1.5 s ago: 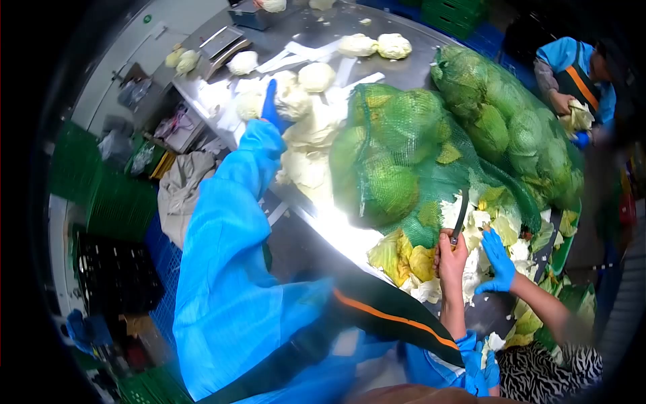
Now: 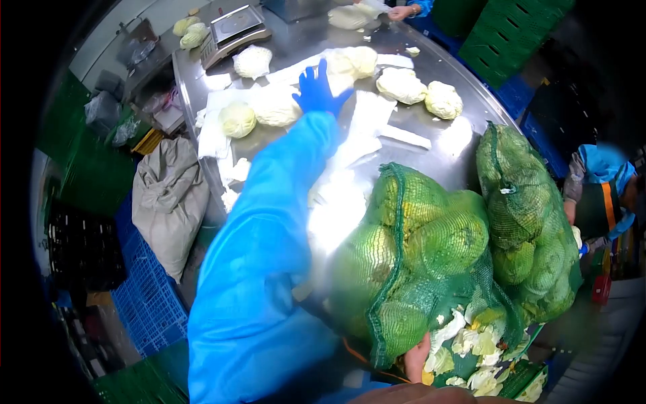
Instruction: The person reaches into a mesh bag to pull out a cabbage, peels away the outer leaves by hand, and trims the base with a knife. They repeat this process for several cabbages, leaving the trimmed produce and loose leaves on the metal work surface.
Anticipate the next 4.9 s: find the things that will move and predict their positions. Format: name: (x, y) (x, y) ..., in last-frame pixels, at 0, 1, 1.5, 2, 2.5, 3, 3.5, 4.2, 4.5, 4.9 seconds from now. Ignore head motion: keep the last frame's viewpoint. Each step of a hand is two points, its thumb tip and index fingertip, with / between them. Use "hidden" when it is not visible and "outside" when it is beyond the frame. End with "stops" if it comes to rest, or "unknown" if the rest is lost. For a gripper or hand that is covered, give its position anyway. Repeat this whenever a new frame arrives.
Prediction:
curved knife: hidden hidden (434, 338) (467, 379) (473, 383) (498, 374) (476, 328) (459, 381) (464, 378) (473, 371)
green mesh bag of cabbages: (414, 263) (414, 263) (412, 264) (443, 293) (394, 246) (412, 276) stops
large pale green cabbage: hidden hidden hidden hidden (430, 281) (444, 332) (437, 337) (441, 358) (441, 350) (465, 368)
trimmed white cabbage: (334, 79) (349, 112) stops
left hand: (352, 91)/(324, 61) (358, 109)/(343, 82) (398, 253)/(385, 231) (509, 258)/(509, 247) (327, 130)/(325, 122) (440, 377)/(462, 363) (405, 332)/(399, 322) (459, 333)/(463, 330) (444, 332)/(450, 328) (477, 350)/(483, 350)
right hand: (411, 334)/(416, 326) (406, 330)/(406, 324) (414, 349)/(412, 350) (449, 380)/(447, 380) (457, 385)/(455, 385) (481, 377)/(478, 376) (464, 344)/(465, 335) (442, 395)/(447, 387) (449, 393)/(455, 386) (455, 387)/(460, 386)

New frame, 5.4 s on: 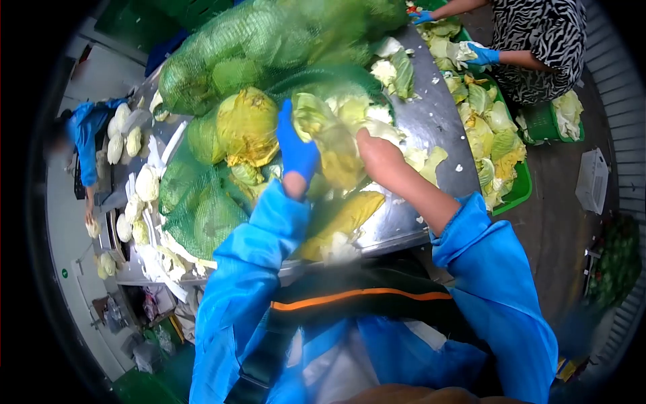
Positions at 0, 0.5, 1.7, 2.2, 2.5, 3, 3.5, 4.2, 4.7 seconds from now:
curved knife: hidden hidden hidden (345, 152) (349, 178) (374, 188) (390, 190) (376, 145) (381, 161)
large pale green cabbage: (325, 136) (314, 124) (332, 144) (312, 173) (310, 179) (326, 188) (337, 197) (331, 210) (324, 197)
left hand: (318, 124)/(296, 104) (306, 91)/(306, 86) (329, 125)/(308, 102) (285, 162)/(273, 151) (297, 174)/(277, 163) (313, 171)/(300, 157) (325, 194)/(304, 178) (325, 202)/(301, 177) (309, 206)/(295, 189)
right hand: (371, 154)/(367, 142) (343, 123)/(345, 125) (366, 146)/(366, 139) (354, 167)/(361, 164) (354, 193)/(363, 186) (381, 207)/(389, 201) (388, 213)/(396, 212) (370, 172)/(379, 166) (356, 176)/(384, 154)

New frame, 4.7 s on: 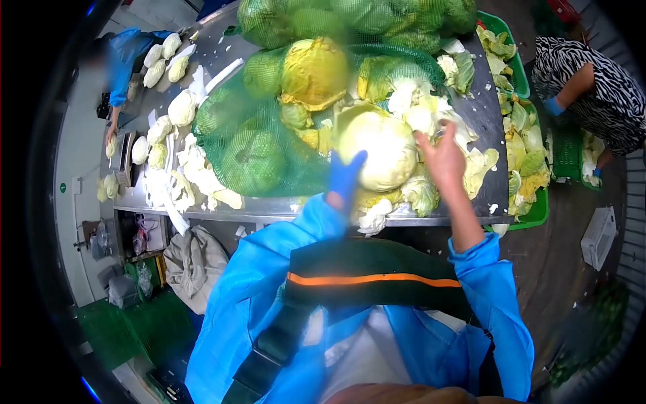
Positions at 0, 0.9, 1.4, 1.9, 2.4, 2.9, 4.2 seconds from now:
curved knife: (440, 129) (465, 179) (440, 151) (420, 169) (425, 166) hidden (434, 175)
large pale green cabbage: (376, 150) (399, 168) (394, 174) (386, 160) (389, 160) (389, 161) (396, 156)
left hand: (362, 153)/(346, 139) (400, 167)/(384, 128) (395, 152)/(395, 137) (383, 148)/(366, 128) (388, 150)/(373, 130) (386, 166)/(371, 127) (384, 162)/(371, 140)
right hand: (416, 135)/(442, 126) (454, 200)/(455, 201) (435, 175)/(436, 172) (416, 189)/(423, 190) (421, 179)/(427, 180) (421, 143)/(433, 138) (429, 188)/(435, 191)

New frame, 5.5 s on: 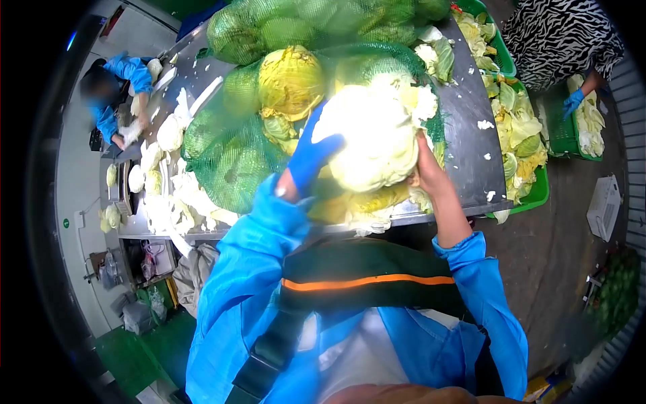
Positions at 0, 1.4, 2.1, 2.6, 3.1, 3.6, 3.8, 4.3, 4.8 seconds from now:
curved knife: hidden hidden (444, 140) (439, 113) (413, 155) (410, 144) (410, 160) (416, 148) (415, 158)
large pale green cabbage: (367, 138) (370, 153) (375, 148) (392, 148) (373, 153) (376, 147) stops
left hand: (339, 135)/(334, 106) (353, 154)/(347, 137) (337, 142)/(359, 130) (347, 113)/(366, 108) (371, 153)/(345, 126) (377, 137)/(360, 121) (371, 134)/(354, 120) (373, 141)/(349, 121) (376, 141)/(351, 119)
right hand: (424, 125)/(399, 130) (414, 135)/(424, 129) (425, 160)/(430, 148) (436, 139)/(430, 130) (414, 172)/(421, 171) (408, 162)/(417, 161) (409, 174)/(419, 173) (417, 166)/(424, 167) (417, 171)/(427, 172)

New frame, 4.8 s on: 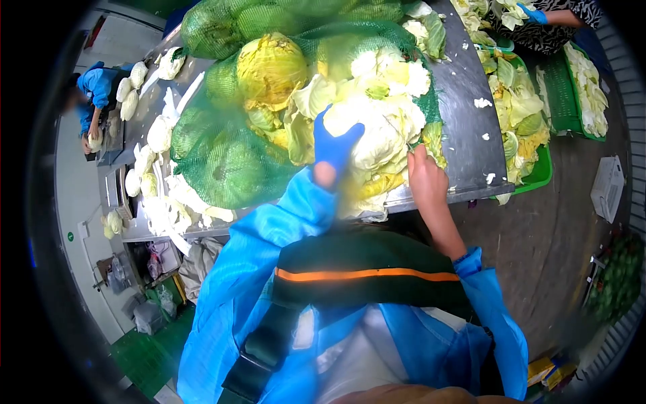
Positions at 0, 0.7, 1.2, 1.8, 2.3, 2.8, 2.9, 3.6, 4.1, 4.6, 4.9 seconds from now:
curved knife: (407, 141) (395, 103) (391, 92) (413, 90) (402, 80) (388, 132) (390, 120) (386, 122) (380, 110) (382, 109) (395, 123)
large pale green cabbage: (367, 135) (363, 139) (365, 138) (364, 137) (330, 129) (343, 148) (345, 144) (356, 126) (357, 123) stops
left hand: (363, 126)/(335, 105) (366, 137)/(330, 111) (362, 140)/(330, 113) (351, 141)/(329, 115) (290, 125)/(319, 109) (328, 153)/(319, 129) (332, 141)/(317, 108) (359, 122)/(322, 93) (361, 116)/(325, 90) (370, 118)/(328, 87) (364, 117)/(328, 86)
right hand: (409, 156)/(420, 156) (395, 126)/(408, 120) (386, 123)/(401, 104) (411, 115)/(422, 103) (407, 105)/(411, 104) (395, 155)/(391, 160) (399, 145)/(400, 145) (392, 137)/(399, 137) (394, 131)/(401, 130) (395, 130)/(401, 129) (400, 135)/(409, 135)

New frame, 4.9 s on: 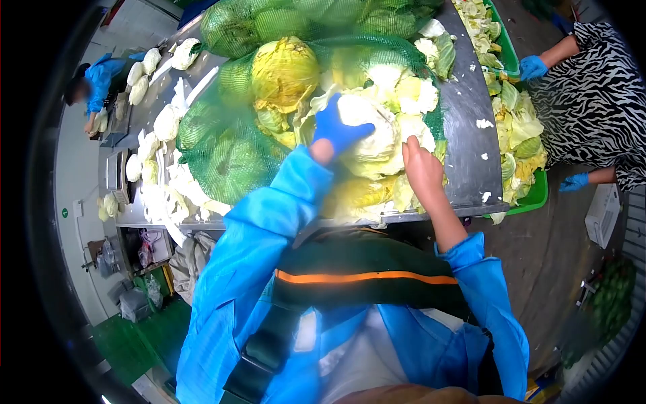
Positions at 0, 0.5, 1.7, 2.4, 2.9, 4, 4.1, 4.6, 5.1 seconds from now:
curved knife: (399, 136) (391, 104) (407, 124) (367, 123) (375, 121) (384, 117) (386, 113) (368, 83) (368, 71)
large pale green cabbage: (367, 131) (368, 129) (357, 130) (352, 129) (354, 126) (359, 129) (360, 128) (362, 129) (363, 139)
left hand: (370, 127)/(338, 94) (370, 134)/(337, 98) (303, 122)/(310, 108) (355, 120)/(338, 100) (353, 114)/(344, 94) (354, 114)/(348, 95) (352, 113)/(341, 94) (365, 127)/(319, 93) (373, 124)/(348, 97)
right hand: (403, 148)/(411, 149) (394, 132)/(407, 128) (400, 126)/(399, 120) (387, 140)/(393, 143) (389, 137)/(399, 137) (398, 133)/(406, 131) (400, 133)/(408, 131) (368, 90)/(373, 81) (379, 102)/(388, 93)

